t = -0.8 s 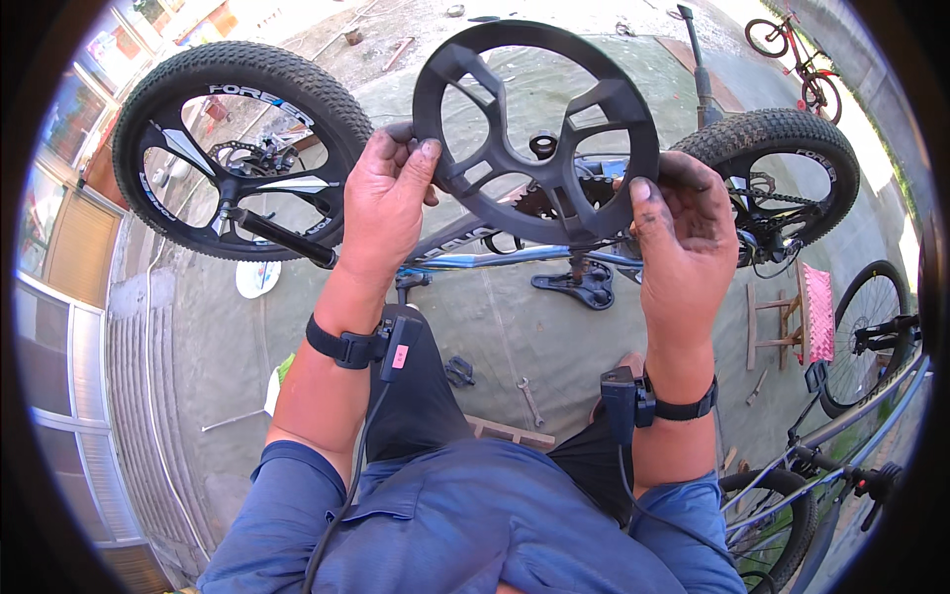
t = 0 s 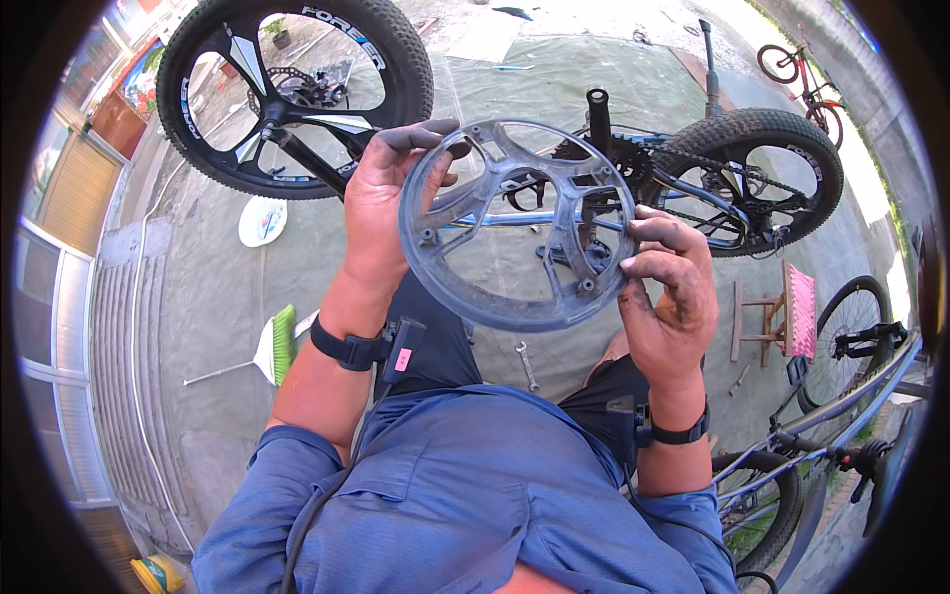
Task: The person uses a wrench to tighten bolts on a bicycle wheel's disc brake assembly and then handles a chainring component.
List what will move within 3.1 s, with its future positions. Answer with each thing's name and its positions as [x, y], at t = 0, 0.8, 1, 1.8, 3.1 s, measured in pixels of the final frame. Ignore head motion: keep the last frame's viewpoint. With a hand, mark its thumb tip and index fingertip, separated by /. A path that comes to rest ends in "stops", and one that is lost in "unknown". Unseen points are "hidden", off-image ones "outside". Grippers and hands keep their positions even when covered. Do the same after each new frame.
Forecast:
black plastic chainring guard: [518, 226] [579, 223] [579, 226] [587, 191] [588, 180]
left hand: [449, 159]/[436, 139] [504, 253]/[505, 242] [504, 255]/[505, 245] [502, 195]/[503, 191] [527, 181]/[523, 178]
right hand: [628, 273]/[632, 260] [666, 226]/[666, 207] [665, 229]/[667, 210] [665, 191]/[668, 173] [648, 182]/[652, 172]

